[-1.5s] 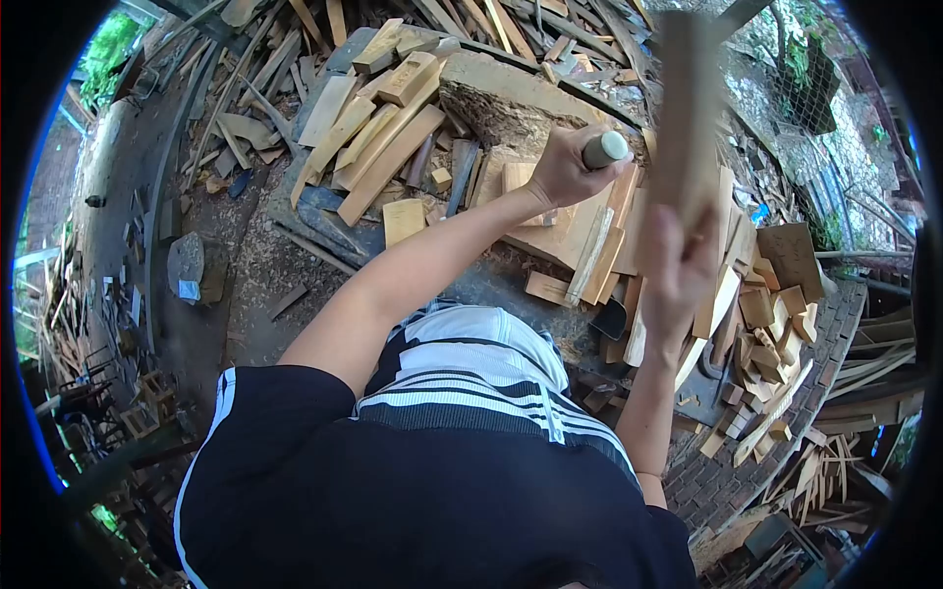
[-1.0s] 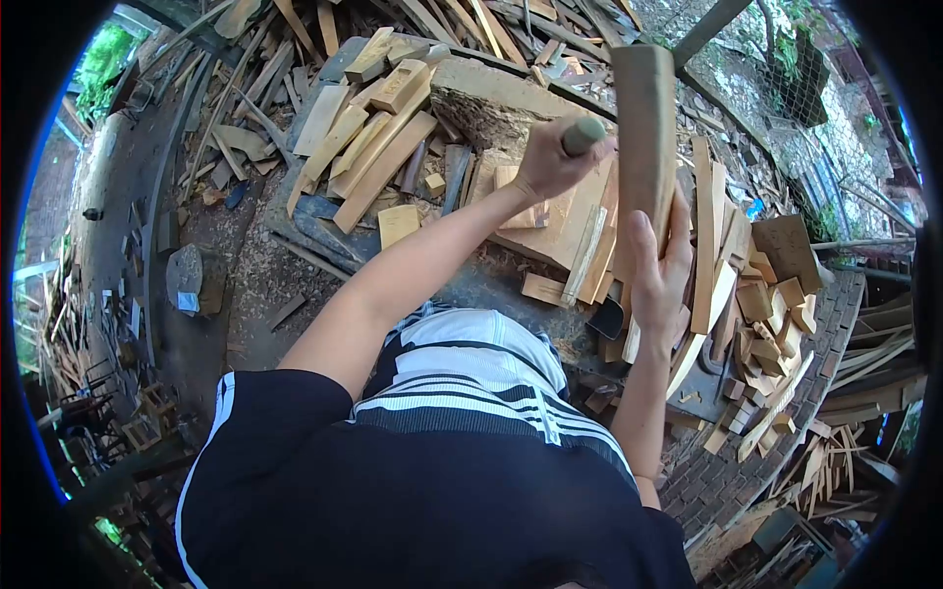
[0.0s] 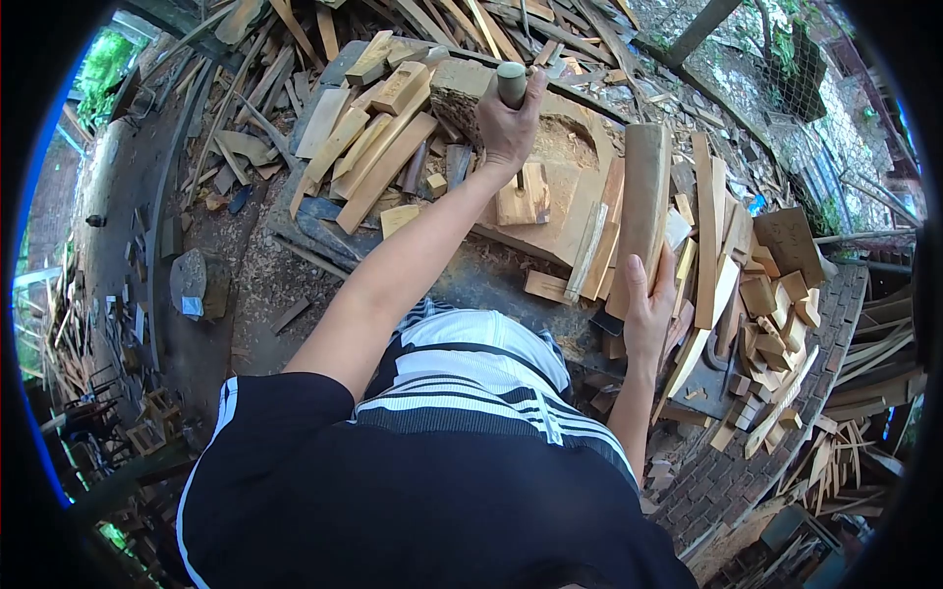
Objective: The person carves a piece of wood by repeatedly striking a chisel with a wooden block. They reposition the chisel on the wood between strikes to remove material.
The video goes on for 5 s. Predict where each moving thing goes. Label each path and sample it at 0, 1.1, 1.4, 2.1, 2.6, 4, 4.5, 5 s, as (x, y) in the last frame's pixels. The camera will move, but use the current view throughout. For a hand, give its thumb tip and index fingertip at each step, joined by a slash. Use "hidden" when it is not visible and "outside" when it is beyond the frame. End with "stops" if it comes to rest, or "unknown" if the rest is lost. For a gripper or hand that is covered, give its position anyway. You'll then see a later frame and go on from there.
chisel with green handle: (513, 112) (521, 117) (476, 123) (469, 143) (482, 171) (441, 151) (541, 130) (570, 138)
long wooden striking block: (641, 215) (632, 138) (642, 210) (636, 216) (631, 215) (630, 185) (645, 214) (640, 221)
left hand: (541, 75)/(528, 98) (551, 89)/(535, 87) (462, 78)/(457, 79) (465, 109)/(455, 114) (517, 158)/(494, 159) (424, 109)/(426, 122) (580, 112)/(558, 112) (610, 139)/(585, 140)
right hand: (635, 256)/(656, 230) (626, 187)/(650, 150) (637, 245)/(651, 222) (632, 249)/(645, 226) (626, 247)/(642, 223) (620, 232)/(647, 198) (637, 256)/(656, 230) (635, 258)/(651, 234)

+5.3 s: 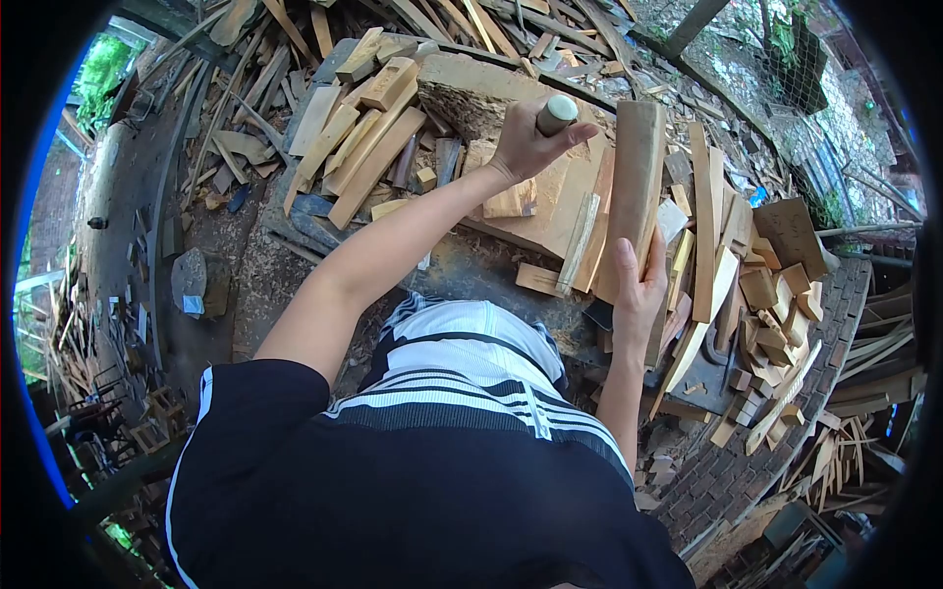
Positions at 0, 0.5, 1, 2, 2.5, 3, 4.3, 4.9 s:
chisel with green handle: (548, 128) (541, 124) (545, 127) (557, 141) (559, 143) (468, 109) (475, 111) (487, 134)
long wooden striking block: (634, 197) (627, 203) (639, 179) (669, 108) (592, 114) (620, 178) (604, 171) (487, 85)
left hand: (597, 135)/(566, 132) (584, 126)/(560, 136) (590, 131)/(562, 138) (594, 145)/(581, 133) (592, 150)/(583, 142) (483, 58)/(478, 75) (497, 92)/(480, 95) (510, 129)/(482, 92)

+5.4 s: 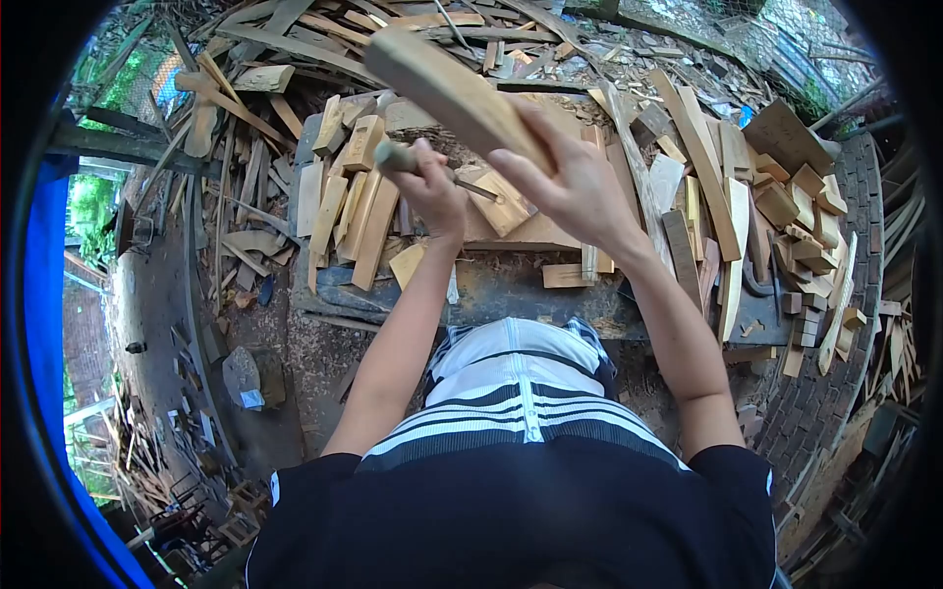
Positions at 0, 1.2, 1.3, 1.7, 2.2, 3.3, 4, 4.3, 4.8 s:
chisel with green handle: (435, 172) (476, 136) (476, 137) (477, 133) (484, 144) (439, 145) (499, 141) stops
long wooden striking block: (464, 106) (570, 163) (576, 166) (575, 165) (483, 97) (591, 144) (595, 166) (597, 164) (604, 110)
left hand: (422, 142)/(402, 141) (487, 104)/(478, 107) (486, 105)/(478, 108) (487, 110)/(481, 110) (502, 126)/(486, 104) (424, 102)/(429, 120) (532, 114)/(517, 132) (523, 111)/(511, 130) (523, 117)/(512, 139)

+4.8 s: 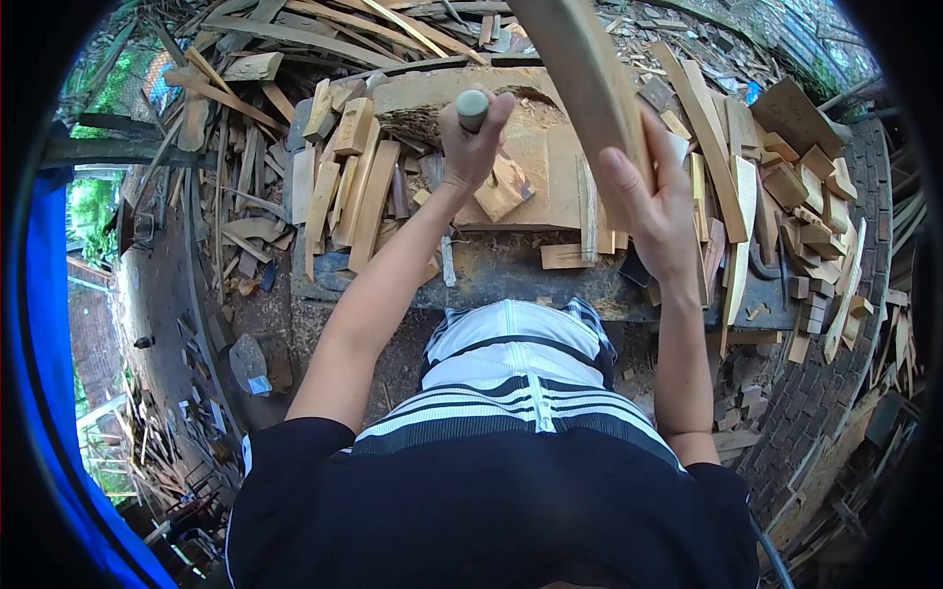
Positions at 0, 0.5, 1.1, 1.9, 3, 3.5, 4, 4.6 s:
chisel with green handle: (476, 127) (489, 135) (456, 129) (452, 127) (449, 118) (474, 116) (486, 127) (455, 137)
long wooden striking block: (592, 88) (502, 56) (506, 79) (567, 145) (564, 140) (567, 88) (516, 53) (505, 102)
left hand: (507, 96)/(497, 120) (518, 120)/(513, 119) (467, 88)/(469, 97) (455, 75)/(451, 96) (457, 67)/(449, 85) (499, 79)/(484, 92) (516, 110)/(492, 93) (470, 105)/(455, 105)
right hand: (607, 155)/(625, 102) (525, 130)/(543, 42) (538, 151)/(558, 87) (583, 195)/(603, 152) (579, 191)/(600, 148) (581, 155)/(601, 98) (504, 132)/(531, 54) (537, 173)/(554, 110)

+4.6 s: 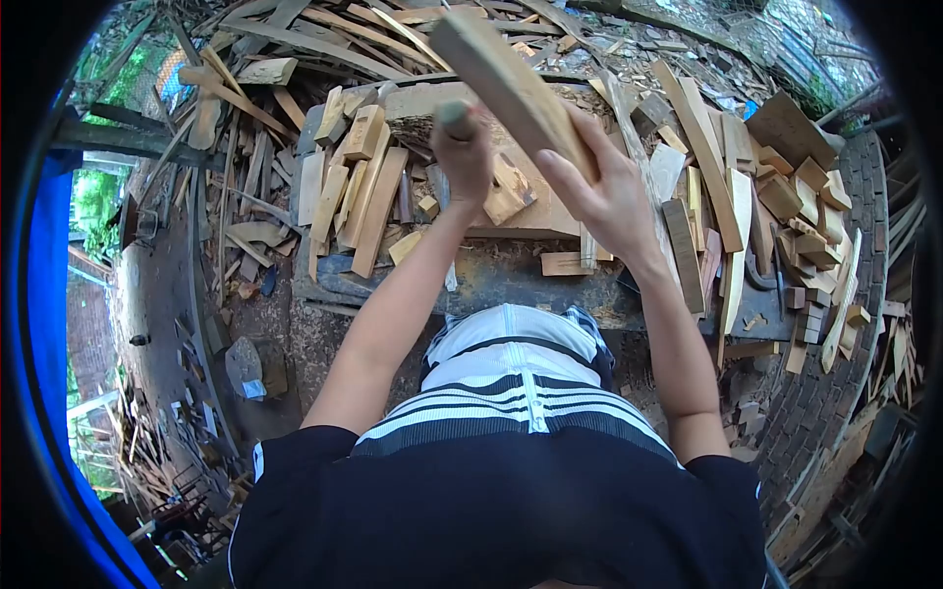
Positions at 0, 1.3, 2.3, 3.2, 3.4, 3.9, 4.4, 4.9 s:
chisel with green handle: (466, 137) (550, 185) (535, 168) (528, 160) (525, 160) (414, 138) (453, 125) (463, 115)
long wooden striking block: (514, 99) (616, 158) (606, 155) (598, 76) (540, 108) (626, 121) (630, 136) (605, 125)
left hand: (481, 108)/(466, 107) (606, 179)/(582, 173) (584, 147)/(559, 154) (567, 150)/(548, 136) (562, 147)/(547, 134) (408, 93)/(411, 110) (464, 88)/(467, 109) (476, 74)/(478, 101)
right hand: (542, 160)/(558, 108) (631, 192)/(630, 177) (619, 185)/(620, 170) (608, 167)/(642, 117) (558, 173)/(585, 122) (623, 183)/(642, 151) (631, 190)/(647, 163) (606, 178)/(630, 148)

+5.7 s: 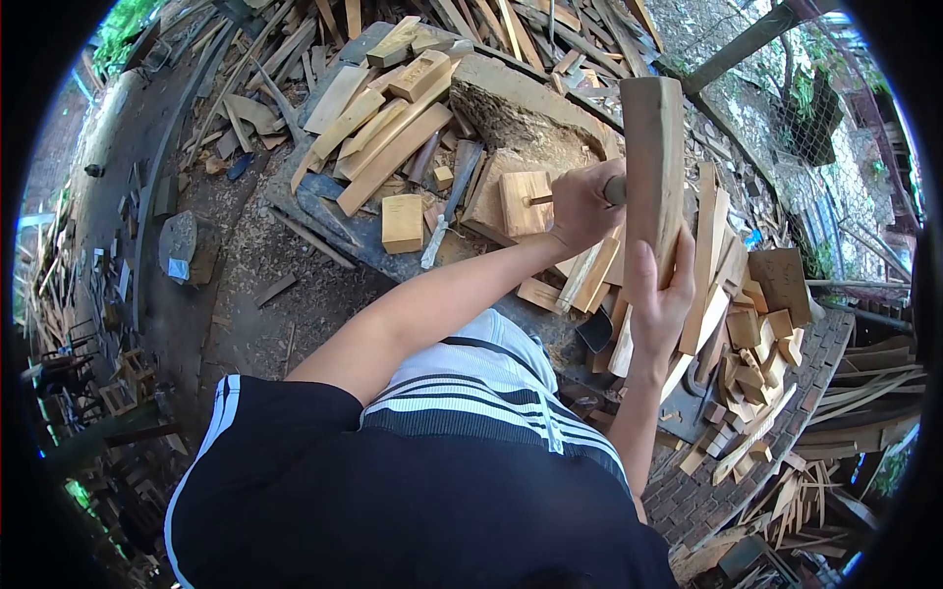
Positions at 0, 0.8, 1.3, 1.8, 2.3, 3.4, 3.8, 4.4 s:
chisel with green handle: (592, 193) (524, 120) (546, 139) (544, 137) (556, 144) (583, 190) (529, 113) (566, 122)
long wooden striking block: (654, 184) (656, 221) (641, 235) (640, 233) (642, 232) (645, 180) (662, 228) (661, 238)
left hand: (640, 200)/(630, 188) (560, 85)/(553, 108) (589, 114)/(570, 136) (581, 112)/(571, 129) (595, 121)/(578, 138) (625, 193)/(616, 188) (565, 85)/(544, 92) (607, 108)/(575, 93)
right hand: (642, 243)/(670, 215) (640, 269)/(667, 244) (627, 279)/(653, 257) (626, 277)/(652, 254) (629, 277)/(657, 252) (632, 246)/(674, 208) (642, 277)/(668, 252) (641, 283)/(661, 262)

